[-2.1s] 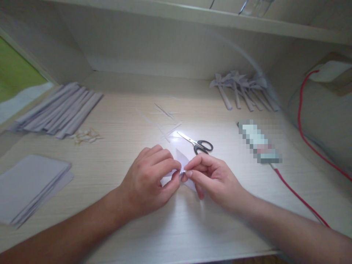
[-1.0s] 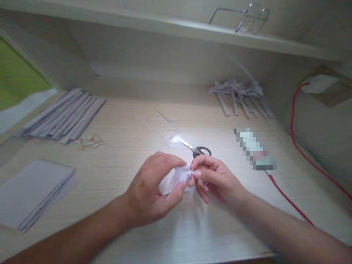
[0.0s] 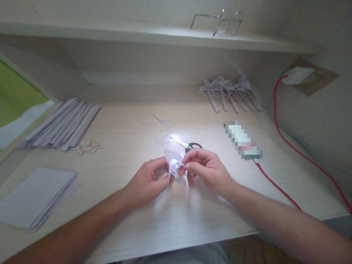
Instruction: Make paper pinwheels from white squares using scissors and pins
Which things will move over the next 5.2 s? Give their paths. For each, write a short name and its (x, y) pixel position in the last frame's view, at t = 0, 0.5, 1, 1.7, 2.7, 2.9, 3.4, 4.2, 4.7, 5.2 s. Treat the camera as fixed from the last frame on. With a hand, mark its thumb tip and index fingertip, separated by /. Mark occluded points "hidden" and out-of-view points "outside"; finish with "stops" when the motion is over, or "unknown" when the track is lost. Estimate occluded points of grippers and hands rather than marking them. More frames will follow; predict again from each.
white paper pinwheel head: (174, 166) (177, 169) (179, 170) (180, 171) (180, 168) (179, 168) (180, 164) (180, 165) (179, 162) (180, 166)
left hand: (177, 175)/(182, 171) (178, 174)/(177, 175) (181, 174)/(182, 178) (174, 175)/(177, 172) (175, 172)/(178, 170) (175, 170)/(177, 168) (175, 168)/(178, 167) (173, 166)/(176, 166) (170, 167)/(175, 165) (172, 171)/(176, 168)
right hand: (184, 166)/(184, 164) (184, 171)/(182, 171) (187, 177)/(186, 179) (184, 170)/(186, 165) (185, 169)/(184, 163) (183, 169)/(182, 164) (183, 170)/(182, 160) (181, 170)/(179, 152) (180, 171)/(183, 173) (179, 173)/(184, 178)

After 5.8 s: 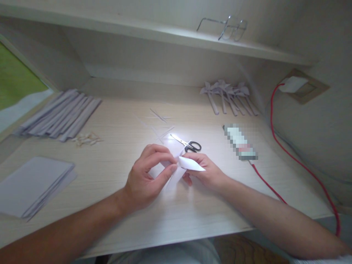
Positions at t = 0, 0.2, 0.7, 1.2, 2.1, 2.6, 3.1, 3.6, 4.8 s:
white paper pinwheel head: (181, 162) (181, 162) (181, 161) (182, 162) (181, 165) (181, 170) (179, 170) (179, 166) (183, 155)
rolled paper stick: hidden hidden hidden hidden hidden hidden hidden (86, 84) (154, 170)
left hand: (174, 166)/(178, 164) (174, 166)/(179, 163) (174, 164)/(178, 163) (174, 164)/(179, 164) (171, 168)/(176, 160) (116, 112)/(113, 111) (93, 98)/(90, 91) (93, 89)/(83, 90) (161, 175)/(164, 162)
right hand: (179, 167)/(185, 175) (180, 166)/(185, 175) (180, 168)/(183, 172) (180, 167)/(184, 173) (184, 171)/(182, 173) (181, 175)/(184, 177) (178, 177)/(181, 176) (181, 173)/(181, 170) (184, 162)/(189, 167)

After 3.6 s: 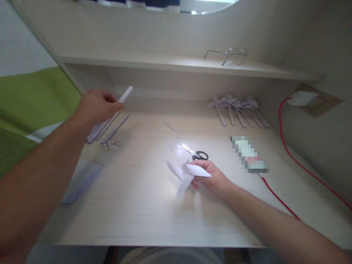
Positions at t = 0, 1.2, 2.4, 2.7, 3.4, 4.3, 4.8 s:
white paper pinwheel head: (186, 172) (191, 162) (199, 154) (199, 153) (198, 153) (197, 158) (198, 160)
rolled paper stick: (119, 103) (165, 174) (173, 162) (174, 163) (173, 163) (172, 165) (154, 200)
left hand: (123, 107)/(116, 108) (171, 178)/(174, 167) (180, 166)/(181, 157) (180, 166)/(183, 158) (178, 165)/(182, 156) (188, 158)/(191, 154) (191, 159)/(190, 156)
right hand: (188, 178)/(188, 176) (191, 169)/(196, 174) (200, 160)/(204, 165) (200, 159)/(204, 165) (198, 158)/(202, 165) (196, 166)/(200, 168) (196, 168)/(201, 170)

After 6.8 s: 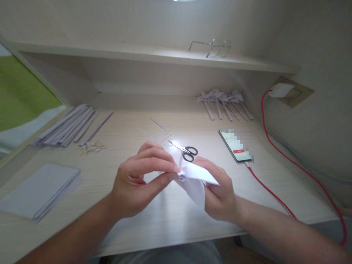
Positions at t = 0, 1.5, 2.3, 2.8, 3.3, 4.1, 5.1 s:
white paper pinwheel head: (190, 175) (129, 125) (190, 98) stops
rolled paper stick: (181, 176) (156, 164) (198, 123) (195, 112) (194, 105) (193, 110) (193, 110)
left hand: (176, 175)/(184, 173) (128, 132)/(130, 139) (161, 155)/(168, 156) (165, 162)/(171, 164) (163, 156)/(169, 158) (139, 132)/(145, 129) (50, 188)/(51, 180)
right hand: (194, 177)/(192, 182) (167, 178)/(164, 180) (197, 130)/(198, 137) unknown

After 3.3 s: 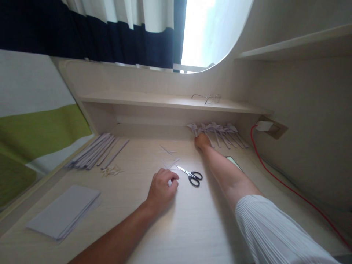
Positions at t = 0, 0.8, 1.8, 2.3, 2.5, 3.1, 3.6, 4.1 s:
white paper square: hidden hidden hidden hidden hidden hidden (71, 201) (173, 185)
white paper square: hidden hidden hidden hidden hidden hidden (72, 201) (171, 185)
left hand: (173, 179)/(179, 181) (155, 158)/(158, 155) (77, 208)/(75, 201) (75, 203)/(58, 200) (74, 203)/(58, 199) (70, 202)/(59, 197) (68, 185)/(57, 184) (174, 191)/(168, 186)
right hand: (195, 139)/(198, 138) (184, 179)/(185, 178) (169, 215)/(166, 218) (172, 207)/(171, 211) (173, 206)/(171, 211) (172, 206)/(170, 210) (169, 208)/(169, 209) (178, 190)/(183, 197)

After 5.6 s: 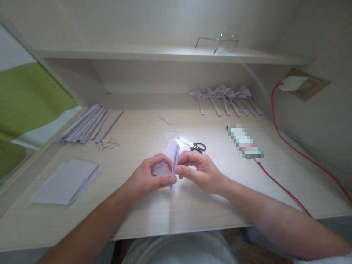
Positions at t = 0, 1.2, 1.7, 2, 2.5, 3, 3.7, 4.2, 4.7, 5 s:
white paper square: (175, 163) (174, 163) (182, 155) (171, 153) (168, 158) (168, 155) (168, 150) (164, 173) (167, 186) (168, 183)
white paper square: (167, 161) (166, 166) (157, 152) (28, 170) (51, 188) stops
left hand: (177, 180)/(172, 172) (177, 184)/(179, 171) (146, 159)/(151, 156) (35, 181)/(32, 163) (93, 170)/(92, 167) (161, 148)/(161, 150) (164, 153)/(164, 151) (154, 177)/(155, 175) (155, 205)/(157, 206) (158, 199)/(160, 198)
right hand: (174, 170)/(177, 172) (174, 174)/(176, 173) (183, 158)/(185, 164) (184, 155)/(186, 162) (183, 157)/(184, 164) (183, 151)/(187, 156) (178, 172)/(171, 172) (178, 183)/(175, 184) (177, 182)/(177, 188) (179, 182)/(176, 187)

